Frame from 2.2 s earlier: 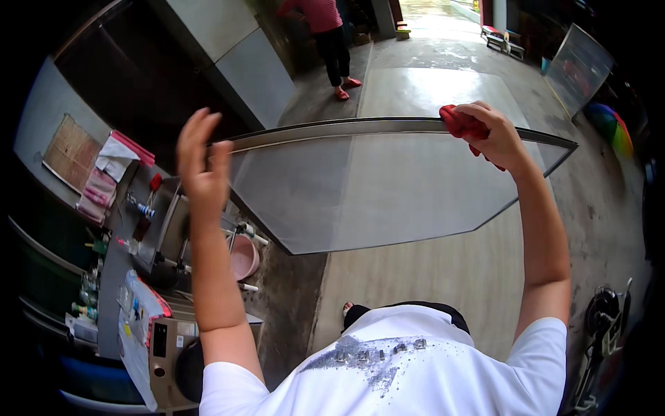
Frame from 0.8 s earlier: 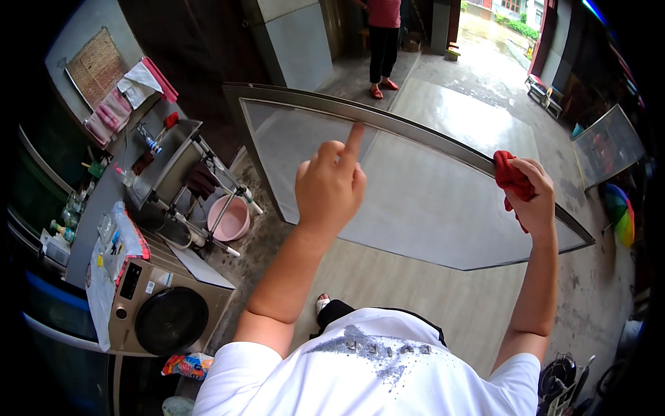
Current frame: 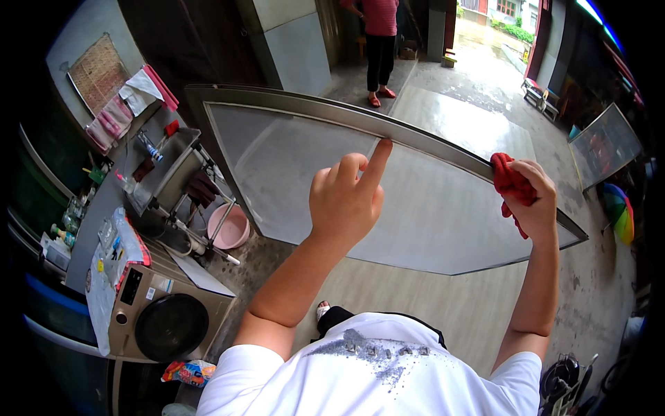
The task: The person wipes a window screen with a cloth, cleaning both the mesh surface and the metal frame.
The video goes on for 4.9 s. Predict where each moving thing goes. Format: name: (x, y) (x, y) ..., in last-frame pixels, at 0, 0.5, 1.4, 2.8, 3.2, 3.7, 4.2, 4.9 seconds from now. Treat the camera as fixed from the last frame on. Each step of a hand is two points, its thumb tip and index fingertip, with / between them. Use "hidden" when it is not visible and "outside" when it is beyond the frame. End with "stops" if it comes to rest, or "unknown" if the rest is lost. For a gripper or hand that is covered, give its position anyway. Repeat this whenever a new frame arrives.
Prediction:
metal-framed window screen: (384, 198) (389, 202) (392, 212) (439, 241) (422, 234) (407, 209) (425, 211) (453, 203)
red cloth: (512, 181) (516, 185) (505, 190) (449, 179) (532, 171) (486, 172) (456, 152) (462, 170)
left hand: (364, 181)/(385, 136) (367, 180)/(396, 140) (379, 196)/(413, 164) (401, 181)/(400, 168) (351, 163)/(347, 153) (326, 153)/(321, 147) (342, 157)/(339, 151) (320, 165)/(322, 162)
right hand: (508, 195)/(508, 166) (509, 198)/(513, 169) (500, 204)/(502, 172) (456, 196)/(454, 169) (533, 183)/(535, 163) (476, 176)/(497, 153) (445, 175)/(451, 152) (455, 179)/(476, 159)

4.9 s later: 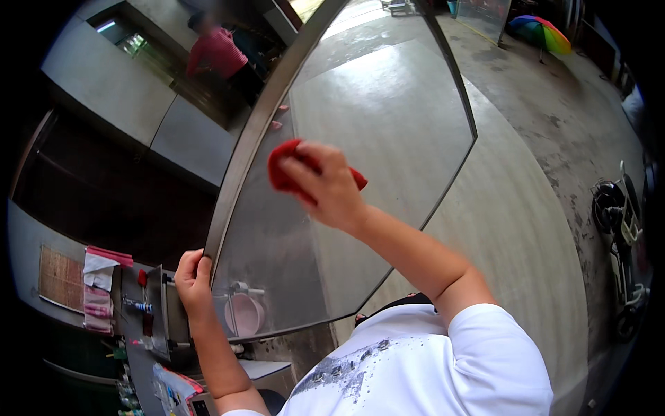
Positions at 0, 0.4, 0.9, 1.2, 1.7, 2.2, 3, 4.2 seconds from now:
metal-framed window screen: (338, 187) (335, 180) (330, 180) (334, 183) (320, 198) (307, 202) (281, 233) (285, 235)
red cloth: (296, 170) (381, 94) (351, 99) (350, 52) (333, 78) (259, 218) (272, 228) (285, 219)
left hand: (205, 257)/(206, 254) (199, 281)/(200, 280) (203, 276)/(201, 273) (208, 273)/(205, 268) (211, 269)/(208, 264) (216, 255)/(213, 249) (220, 245)/(215, 240) (220, 256)/(213, 252)
right hand: (305, 178)/(293, 152) (377, 104)/(383, 77) (355, 111)/(355, 78) (345, 76)/(339, 42) (330, 95)/(330, 59) (272, 235)/(246, 223) (286, 238)/(248, 219) (298, 226)/(259, 206)

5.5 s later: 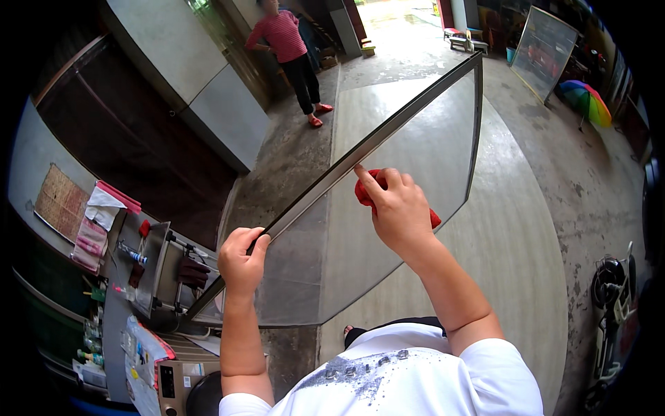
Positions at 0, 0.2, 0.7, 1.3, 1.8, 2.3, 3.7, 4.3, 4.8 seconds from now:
metal-framed window screen: (348, 218) (348, 215) (349, 219) (353, 216) (361, 221) (364, 223) (413, 176) (403, 186) (386, 162)
red cloth: (374, 187) (373, 187) (386, 179) (384, 181) (402, 174) (403, 178) (491, 101) (349, 114) (496, 152)
left hand: (266, 237)/(260, 230) (268, 239)/(261, 232) (261, 239)/(256, 233) (261, 246)/(256, 239) (258, 248)/(252, 243) (259, 256)/(253, 249) (278, 257)/(279, 251) (297, 157)/(305, 151) (208, 201)/(224, 192)
right hand: (382, 203)/(360, 167) (382, 202)/(360, 168) (394, 194)/(375, 158) (394, 195)/(373, 161) (412, 189)/(396, 148) (412, 192)/(396, 151) (469, 65)/(466, 43) (328, 119)/(327, 72) (517, 142)/(510, 134)

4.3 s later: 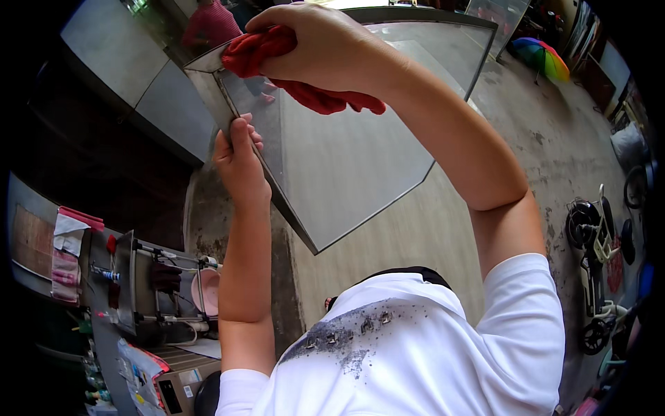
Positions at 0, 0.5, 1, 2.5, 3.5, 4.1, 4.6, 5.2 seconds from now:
metal-framed window screen: (348, 130) (328, 111) (332, 94) (304, 92) (280, 97) (274, 101) (307, 130) (323, 165)
red cloth: (281, 64) (445, 95) (299, 142) (363, 109) (363, 116) (357, 148) (336, 136) (321, 140)
left hand: (236, 120)/(244, 116) (156, 185)/(172, 175) (141, 208)/(156, 194) (115, 251)/(127, 230) (113, 261)/(120, 238) (136, 274)/(150, 249) (187, 232)/(199, 220) (232, 223)/(234, 218)
right hand: (258, 71)/(256, 30) (466, 82)/(457, 76) (311, 159)/(301, 140) (357, 132)/(360, 110) (352, 135)/(364, 111) (352, 151)/(362, 131) (321, 144)/(343, 114) (317, 157)/(321, 130)

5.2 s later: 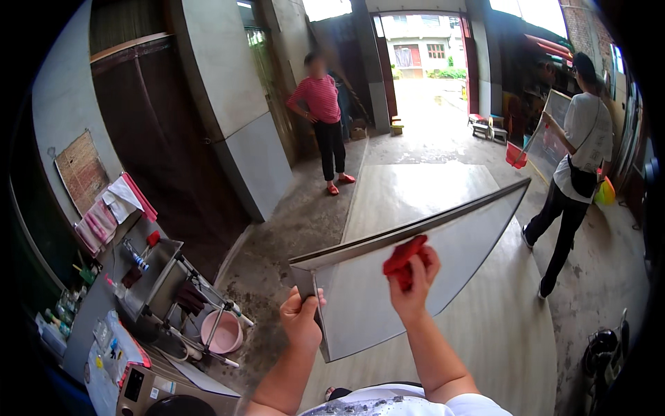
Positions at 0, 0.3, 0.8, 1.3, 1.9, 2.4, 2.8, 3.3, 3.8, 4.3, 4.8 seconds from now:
metal-framed window screen: (400, 279) (401, 285) (409, 285) (427, 284) (428, 288) (407, 295) (395, 298) (382, 296) stops
red cloth: (405, 260) (414, 266) (413, 261) (428, 259) (442, 264) (436, 274) (422, 254) (382, 256) (377, 264) (375, 257) (421, 259)
left hand: (312, 295)/(315, 292) (324, 300)/(328, 297) (335, 276)/(337, 277) (352, 264)/(354, 264) (372, 266)/(372, 270) (380, 274)/(377, 277) (371, 276)/(367, 280) (349, 273)/(346, 263) (340, 265)/(344, 270) (354, 263)/(355, 270) (341, 264)/(343, 271)
right hand: (396, 271)/(409, 253) (403, 273)/(420, 256) (403, 268)/(416, 252) (417, 269)/(431, 252) (432, 273)/(446, 257) (430, 282)/(442, 265) (416, 268)/(424, 242) (385, 275)/(381, 251) (379, 284)/(376, 258) (377, 279)/(375, 256) (420, 274)/(424, 255)

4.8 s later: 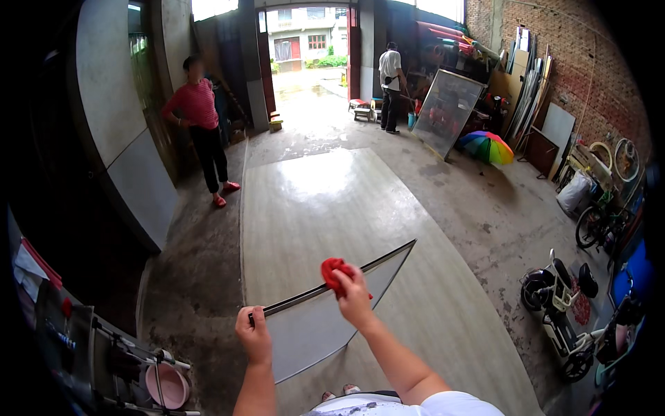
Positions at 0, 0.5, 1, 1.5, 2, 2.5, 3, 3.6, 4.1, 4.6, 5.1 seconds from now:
metal-framed window screen: (314, 324) (315, 324) (314, 325) (305, 328) (288, 329) (285, 332) (282, 338) (281, 345) (282, 341) (280, 337) (296, 330)
red cloth: (337, 275) (389, 291) (392, 291) (392, 296) (377, 301) (365, 299) (320, 298) (281, 318) (264, 331) (314, 296) (328, 277)
left hand: (257, 306)/(262, 312) (258, 303)/(260, 310) (254, 304)/(257, 311) (246, 305)/(250, 313) (243, 306)/(243, 312) (234, 308)/(237, 315) (238, 307)/(242, 315) (230, 315)/(235, 319) (225, 320)/(232, 323) (221, 319)/(228, 323) (211, 322)/(219, 324)
right hand: (340, 289)/(339, 270) (410, 279)/(393, 270) (412, 288)/(394, 272) (408, 290)/(400, 280) (379, 294)/(385, 280) (377, 289)/(374, 280) (332, 288)/(330, 282) (293, 303)/(284, 302) (277, 317)/(266, 314) (329, 284)/(320, 280) (336, 280)/(330, 267)

